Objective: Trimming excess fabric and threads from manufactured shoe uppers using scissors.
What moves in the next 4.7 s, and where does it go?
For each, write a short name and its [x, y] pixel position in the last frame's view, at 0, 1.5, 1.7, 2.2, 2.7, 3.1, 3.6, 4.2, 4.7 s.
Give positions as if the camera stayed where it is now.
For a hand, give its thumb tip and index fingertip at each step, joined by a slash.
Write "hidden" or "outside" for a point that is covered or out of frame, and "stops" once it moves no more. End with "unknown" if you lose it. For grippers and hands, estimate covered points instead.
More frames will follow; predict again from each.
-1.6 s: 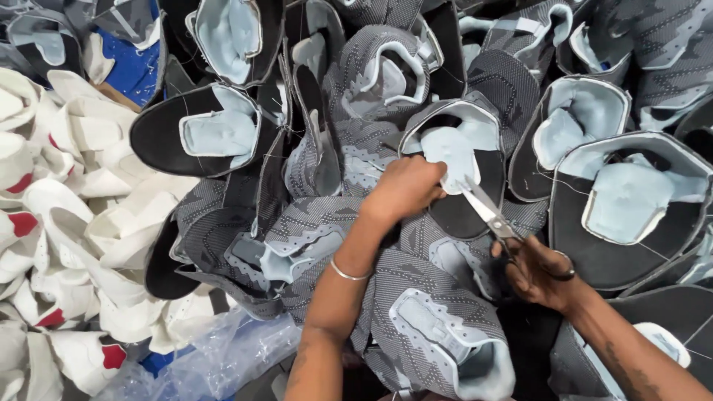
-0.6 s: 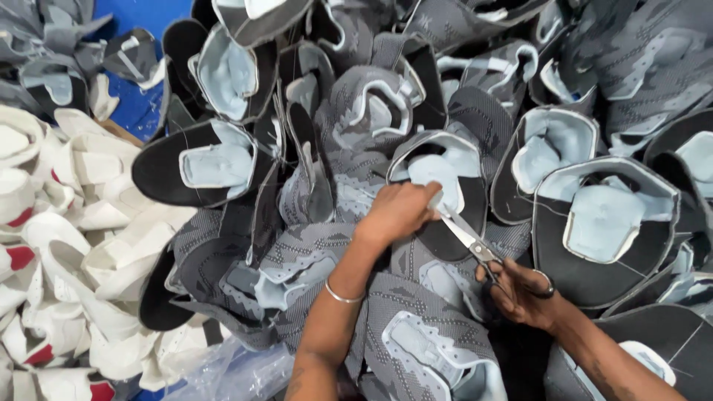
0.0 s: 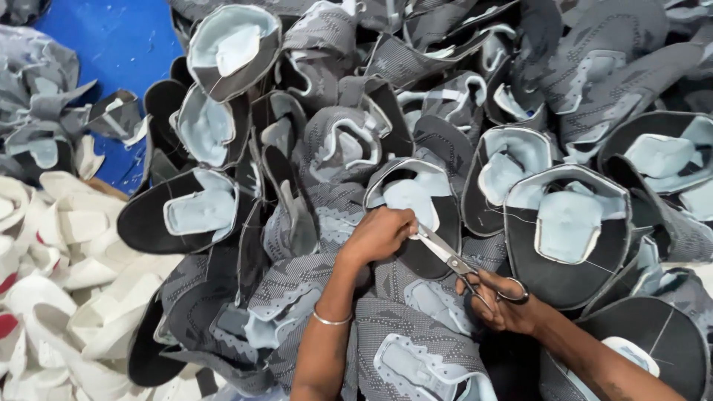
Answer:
metal scissors with black handles: [458, 265] [514, 165] [481, 182] [458, 203] [457, 206] [437, 233] [468, 205] [489, 183] [508, 172]
grey knit shoe upper with pale blue lining: [416, 214] [432, 224] [436, 261] [419, 278] [330, 261] [370, 265] [406, 273] [418, 151] [451, 173]
left hand: [407, 227]/[408, 226] [366, 194]/[374, 174] [399, 217]/[398, 191] [406, 230]/[419, 209] [390, 230]/[399, 214] [396, 232]/[403, 217] [411, 231]/[417, 219] [368, 196]/[357, 177] [400, 206]/[376, 172]
right hand: [481, 269]/[459, 290] [475, 203]/[491, 190] [458, 217]/[459, 202] [440, 237]/[446, 222] [443, 232]/[451, 215] [435, 257]/[441, 232] [445, 236]/[447, 218] [497, 212]/[466, 200] [479, 208]/[471, 171]

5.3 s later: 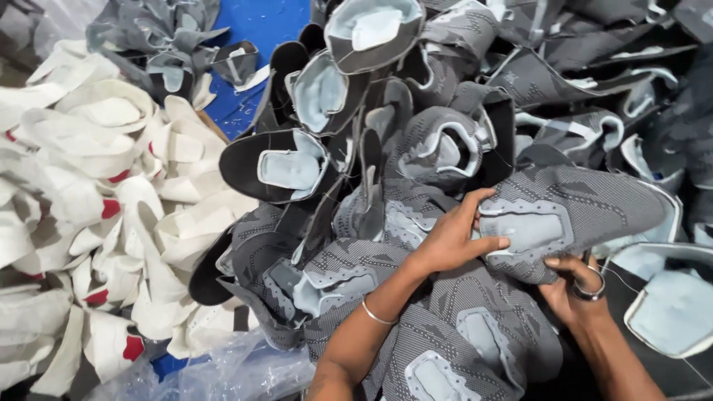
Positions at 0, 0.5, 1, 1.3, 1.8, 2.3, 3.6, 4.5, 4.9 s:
metal scissors with black handles: [586, 267] [564, 268] [586, 270] [588, 273] [605, 236] [505, 272] [641, 237] [615, 238] [636, 235]
grey knit shoe upper with pale blue lining: [563, 221] [545, 212] [549, 215] [555, 216] [516, 198] [516, 201] [545, 246] [538, 231] [550, 231]
left hand: [504, 244]/[491, 190] [506, 249]/[543, 231] [496, 220]/[505, 204] [501, 218]/[510, 210] [456, 193]/[453, 195] [451, 197]/[450, 200] [441, 194]/[443, 198] [499, 242]/[505, 230] [455, 225]/[459, 209]
right hand: [553, 261]/[548, 222] [538, 242]/[539, 238] [552, 249]/[546, 214] [552, 252]/[546, 215] [568, 241]/[573, 241] [549, 296]/[493, 304] [582, 261]/[589, 219] [558, 269]/[562, 232] [588, 267]/[579, 220]

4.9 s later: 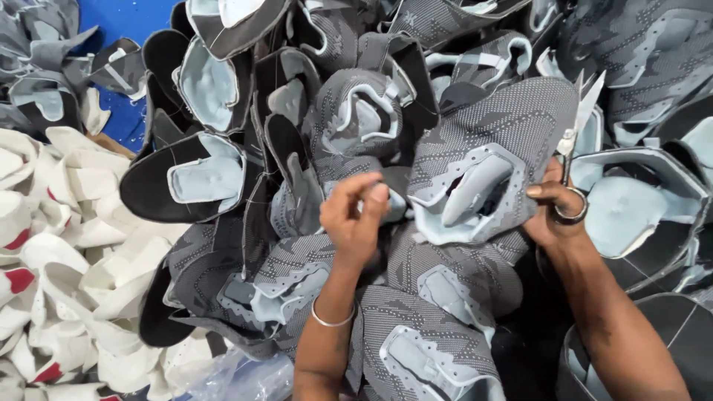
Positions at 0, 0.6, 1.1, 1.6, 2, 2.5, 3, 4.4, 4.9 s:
metal scissors with black handles: [567, 143] [546, 145] [523, 151] [525, 153] [532, 156] [534, 156] [518, 162] [548, 152] [564, 153]
grey knit shoe upper with pale blue lining: [488, 165] [458, 183] [454, 199] [460, 194] [431, 149] [442, 152] [428, 165] [422, 159] [477, 180]
left hand: [391, 194]/[390, 176] [423, 187]/[407, 186] [357, 158]/[348, 150] [437, 202]/[405, 146] [377, 160]/[383, 153] [397, 192]/[375, 170] [401, 207]/[410, 203] [323, 158]/[349, 168] [454, 239]/[446, 218]
right hand: [532, 190]/[513, 144] [514, 205]/[510, 180] [497, 200]/[499, 172] [498, 194]/[492, 168] [519, 196]/[494, 169] [506, 199]/[498, 175] [482, 210]/[483, 186] [506, 182]/[504, 166] [563, 163]/[514, 151]

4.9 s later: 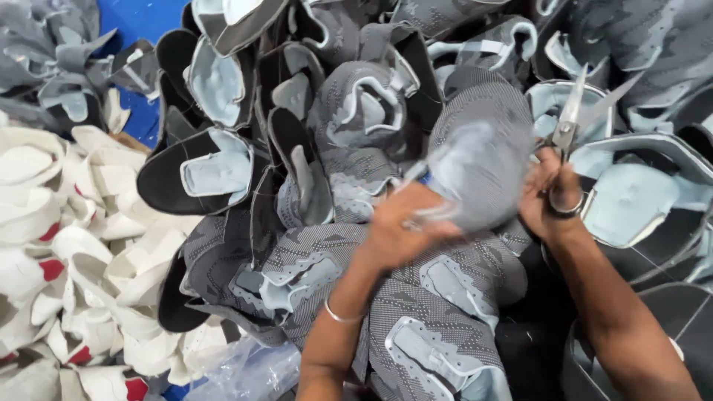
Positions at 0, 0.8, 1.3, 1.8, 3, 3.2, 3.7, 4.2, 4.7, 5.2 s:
metal scissors with black handles: [565, 134] [504, 142] [586, 125] [516, 146] [513, 133] [535, 130] [524, 136] [484, 124] [493, 102] [491, 108]
grey knit shoe upper with pale blue lining: [474, 167] [454, 214] [631, 205] [461, 207] hidden hidden hidden hidden hidden hidden
grey knit shoe upper with pale blue lining: [474, 84] [474, 84] [474, 84] [474, 84] [474, 84] [423, 139] [423, 131] [421, 103] [421, 114] [418, 120]
left hand: [452, 228]/[442, 207] [361, 164]/[364, 151] [387, 161]/[385, 150] [393, 169]/[407, 159] [336, 128]/[332, 130] [420, 160]/[411, 157] [425, 162]/[415, 160] [419, 138]/[408, 139] [403, 139]/[394, 124] [405, 165]/[395, 135]
right hand: [563, 144]/[513, 135] [490, 206]/[471, 167] [597, 170]/[558, 141] [496, 165]/[481, 152] [481, 164]/[479, 150] [493, 159]/[498, 142] [495, 144]/[498, 135] [460, 145]/[463, 131] [465, 141]/[466, 127] [465, 138]/[464, 120]

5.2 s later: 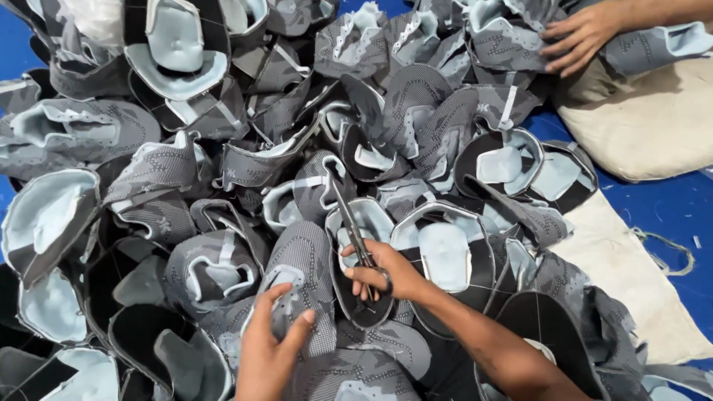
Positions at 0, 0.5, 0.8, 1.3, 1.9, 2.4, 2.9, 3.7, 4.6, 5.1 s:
metal scissors with black handles: [359, 243] [343, 257] [347, 270] [344, 364] [363, 346] [372, 349] [371, 315] [363, 332] [322, 314] [315, 307]
grey knit shoe upper with pale blue lining: [292, 290] [300, 296] [293, 304] [300, 293] [306, 289] [308, 287] [307, 300] [310, 294] [307, 316] [303, 313]
left hand: [308, 314]/[293, 291] [283, 325]/[254, 308] [248, 334]/[232, 321] [252, 331]/[241, 324] [255, 328]/[242, 321] [256, 330]/[245, 321] [259, 330]/[248, 319] [254, 333]/[243, 322] [285, 366]/[278, 349] [286, 366]/[278, 352]
right hand: [348, 272]/[344, 256] [340, 288]/[336, 274] [356, 309]/[344, 293] outside/[349, 394] [355, 377]/[368, 344] [376, 376]/[388, 386] [372, 340]/[382, 335] [356, 363]/[369, 359] [325, 349]/[342, 308] [326, 340]/[338, 298]

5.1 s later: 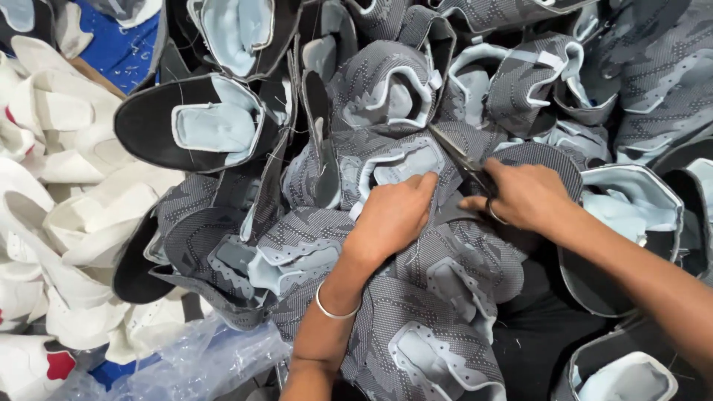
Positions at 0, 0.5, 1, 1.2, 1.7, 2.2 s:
metal scissors with black handles: [470, 170] [514, 191] [476, 173] [470, 191] [469, 189] [561, 148]
grey knit shoe upper with pale blue lining: [412, 167] [401, 159] [381, 133] [377, 149] [364, 187] [460, 190]
left hand: [422, 203]/[424, 186] [349, 145]/[347, 128] [313, 143]/[314, 133] [317, 159]/[318, 146] [331, 193]/[336, 193] [378, 147]/[379, 148]
right hand: [464, 207]/[495, 179] [507, 223]/[508, 230] [477, 198]/[476, 208] [492, 201]/[464, 221] [464, 219]/[454, 215] [520, 183]/[513, 162]

